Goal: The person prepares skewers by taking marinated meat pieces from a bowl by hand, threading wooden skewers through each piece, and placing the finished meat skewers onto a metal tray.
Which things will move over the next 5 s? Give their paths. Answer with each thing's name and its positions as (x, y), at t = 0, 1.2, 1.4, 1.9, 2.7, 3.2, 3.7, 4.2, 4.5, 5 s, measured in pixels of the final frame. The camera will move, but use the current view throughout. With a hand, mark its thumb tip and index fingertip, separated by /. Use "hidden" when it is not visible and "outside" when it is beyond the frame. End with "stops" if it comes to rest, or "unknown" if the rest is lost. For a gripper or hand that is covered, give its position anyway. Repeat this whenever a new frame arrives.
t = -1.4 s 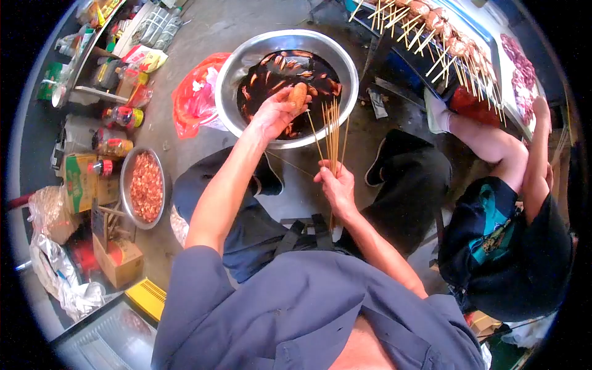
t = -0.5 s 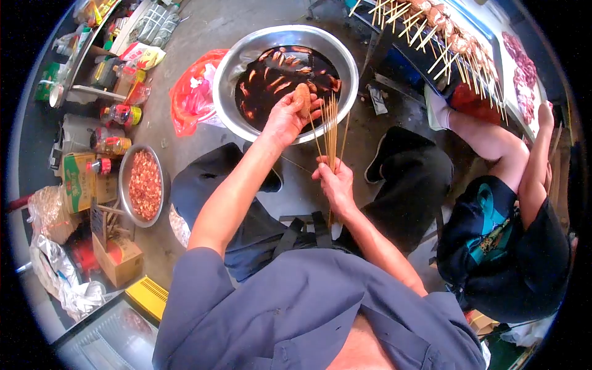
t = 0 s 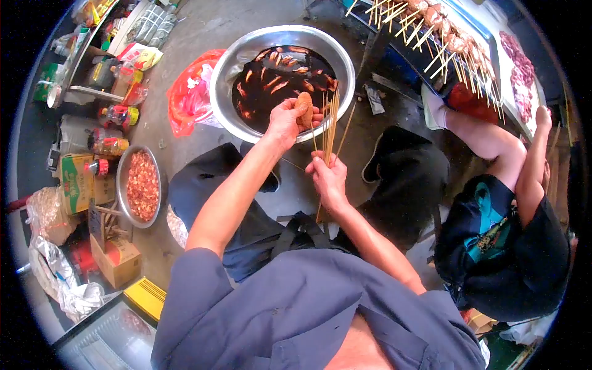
bundle of wooden skewers: (329, 141) (325, 139) (326, 136) (324, 133) (326, 130) (325, 133) (321, 134) stops
marinated chicken wing: (303, 109) (302, 98) (291, 94) (298, 102) (305, 121) (305, 122) (301, 124) stops
marinated chicken wing: hidden hidden hidden hidden hidden (283, 84) (278, 75) stops
left hand: (305, 102)/(307, 101) (302, 96)/(305, 95) (288, 89)/(295, 87) (297, 98)/(300, 98) (283, 94)/(279, 88) (278, 85)/(291, 77) (276, 73)/(286, 69) (268, 68)/(279, 64) stops

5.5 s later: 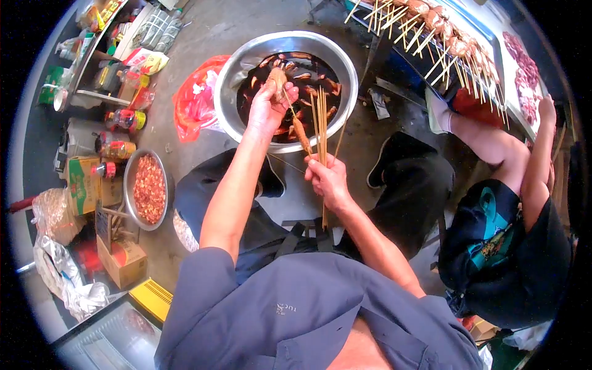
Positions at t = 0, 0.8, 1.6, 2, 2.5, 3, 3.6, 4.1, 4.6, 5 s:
bundle of wooden skewers: (322, 142) (328, 138) (320, 127) (313, 142) (319, 140) (331, 140) (334, 140) (334, 142) (337, 148) (342, 140)
marinated chicken wing: (300, 131) (309, 128) (306, 120) (282, 103) (287, 106) (289, 107) (281, 98) (287, 104) (302, 113) (306, 116)
marinated chicken wing: (277, 83) (301, 100) (293, 90) (262, 76) (269, 75) (271, 79) (261, 78) (271, 76) (281, 83) (291, 86)
left hand: (271, 81)/(279, 76) (300, 102)/(308, 96) (305, 104)/(308, 103) (278, 88)/(281, 89) (286, 90)/(287, 91) (289, 93)/(289, 92) (278, 87)/(285, 85) (287, 91)/(291, 90) (303, 105)/(304, 104) (296, 93)/(306, 102)
right hand: (312, 160)/(308, 160) (313, 154)/(312, 153) (313, 145)/(309, 149) (312, 158)/(305, 168) (315, 158)/(310, 165) (321, 157)/(317, 157) (323, 163)/(322, 161) (322, 163)/(321, 162) (321, 165)/(320, 164) (325, 155)/(324, 154)

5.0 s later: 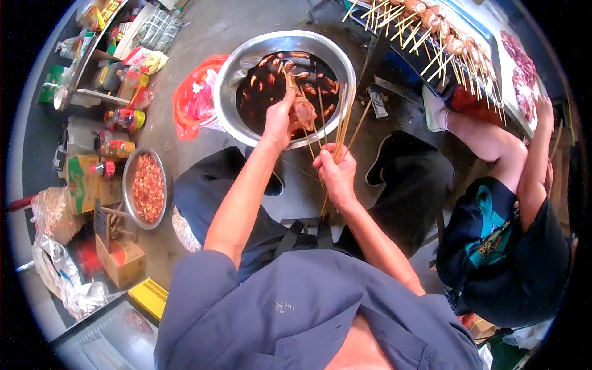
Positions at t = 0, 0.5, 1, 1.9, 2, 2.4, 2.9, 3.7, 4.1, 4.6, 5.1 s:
bundle of wooden skewers: (339, 137) (335, 140) (335, 140) (339, 145) (338, 145) (339, 145) (339, 144) (339, 142) (328, 138) (315, 140) (321, 140)
marinated chicken wing: (304, 114) (301, 121) (296, 121) (299, 120) (299, 121) (309, 134) (300, 124) (313, 129) (288, 22) (432, 25) hidden
marinated chicken wing: (290, 84) (295, 94) (284, 94) (287, 92) (289, 92) (303, 105) (290, 96) (303, 98) outside (446, 16) hidden
left hand: (295, 91)/(304, 100) (283, 85)/(302, 88) (281, 88)/(296, 90) (287, 86)/(295, 88) (291, 89)/(297, 89) (308, 108)/(312, 107) (294, 96)/(299, 95) (312, 107)/(315, 103) outside (457, 24)/(445, 15) outside
right hand: (323, 152)/(322, 151) (319, 160)/(318, 160) (319, 159)/(318, 159) (322, 158)/(321, 158) (322, 158)/(321, 158) (322, 157)/(321, 157) (323, 162)/(322, 163) (325, 154)/(323, 153) (318, 163)/(316, 164) (311, 166)/(306, 170) (313, 165)/(310, 167)

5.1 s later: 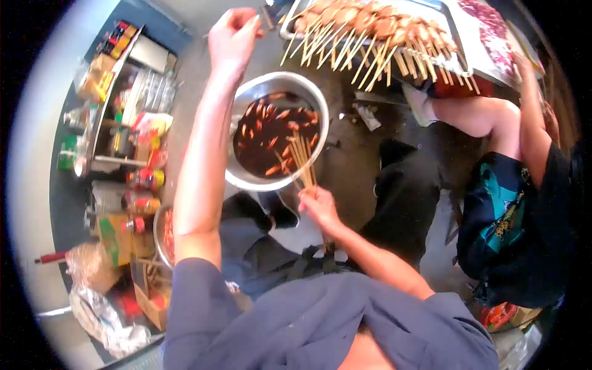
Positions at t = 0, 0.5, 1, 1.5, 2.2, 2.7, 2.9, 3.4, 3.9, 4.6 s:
bundle of wooden skewers: (305, 171) (315, 171) (325, 179) (320, 178) (319, 177) (318, 177) (317, 177) (318, 178) (317, 173) (318, 162)
marinated chicken wing: hidden hidden (281, 153) (278, 144) (278, 143) (274, 141) (272, 140) (281, 143) (287, 147) (292, 145)
left hand: (260, 18)/(259, 13) (281, 168)/(276, 161) (278, 157)/(282, 148) (278, 150)/(280, 141) (278, 146)/(280, 134) (272, 136)/(282, 134) (272, 136)/(280, 134) (283, 141)/(289, 141) (289, 145)/(294, 146) (294, 144)/(300, 143)
right hand: (303, 195)/(301, 197) (310, 189)/(308, 191) (318, 196)/(315, 193) (314, 196)/(312, 193) (312, 195)/(310, 193) (311, 195)/(309, 193) (311, 195)/(309, 194) (311, 196)/(308, 195) (305, 187)/(303, 186) (308, 172)/(307, 172)

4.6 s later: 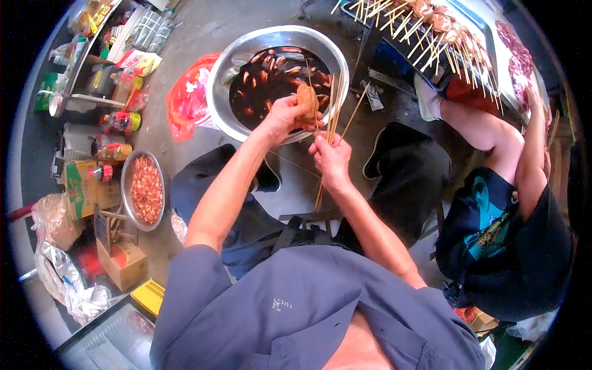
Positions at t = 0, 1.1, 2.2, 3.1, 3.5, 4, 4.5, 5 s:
bundle of wooden skewers: (331, 128) (335, 133) (333, 133) (319, 139) (315, 140) (315, 140) (318, 139) (321, 133)
marinated chicken wing: (306, 104) (313, 112) (311, 113) (294, 120) (288, 122) (288, 121) (290, 123) (297, 132)
marinated chicken wing: hidden (290, 98) (287, 92) (270, 85) (256, 82) (268, 83) (280, 94) (292, 102)
left hand: (310, 103)/(314, 103) (291, 97)/(290, 87) (287, 104)/(291, 96) (263, 78)/(268, 74) (251, 74)/(259, 72) (262, 73)/(271, 74) (274, 85)/(285, 86) (290, 95)/(298, 96)
right hand: (318, 137)/(316, 136) (322, 148)/(319, 146) (320, 149)/(316, 148) (309, 157)/(305, 156) (305, 160)/(301, 158) (305, 159)/(301, 158) (306, 158)/(303, 157) (307, 149)/(304, 147)

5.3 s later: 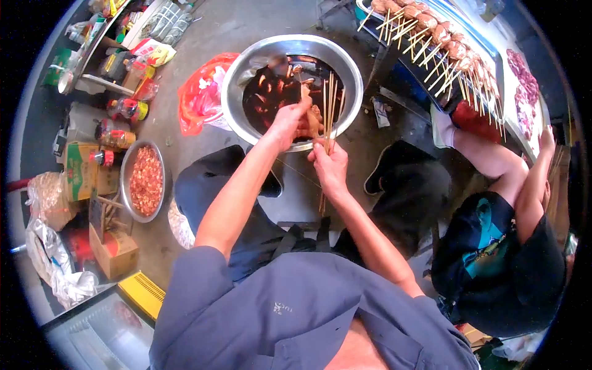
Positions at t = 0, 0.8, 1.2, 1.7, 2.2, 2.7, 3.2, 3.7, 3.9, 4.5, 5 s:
bundle of wooden skewers: (328, 129) (323, 144) (323, 144) (333, 156) (332, 157) (332, 158) (331, 158) (330, 158) (332, 159) (338, 155) (342, 154)
marinated chicken wing: (313, 123) (292, 107) (294, 106) (285, 100) (283, 96) (294, 102) (282, 97) (290, 97) (295, 101) (297, 105) (314, 119)
marinated chicken wing: (304, 96) (284, 80) (288, 80) (266, 78) (264, 76) (277, 81) (262, 78) (272, 77) (276, 80) (282, 83) (302, 95)
left hand: (308, 100)/(315, 110) (302, 98)/(298, 91) (306, 104)/(302, 96) (280, 86)/(289, 84) (279, 84)/(288, 82) (292, 92)/(302, 94) (278, 85)/(286, 84) (288, 87)/(296, 86) (293, 90)/(301, 89) (299, 96)/(304, 96) (319, 113)/(321, 113)
right hand: (317, 145)/(313, 146) (321, 157)/(313, 165) (319, 156)/(311, 163) (326, 173)/(322, 172) (324, 175)/(321, 174) (323, 176)/(319, 175) (323, 176)/(319, 176) (322, 176)/(318, 175) (322, 178)/(319, 178) (325, 174)/(323, 174) (328, 172)/(325, 171)

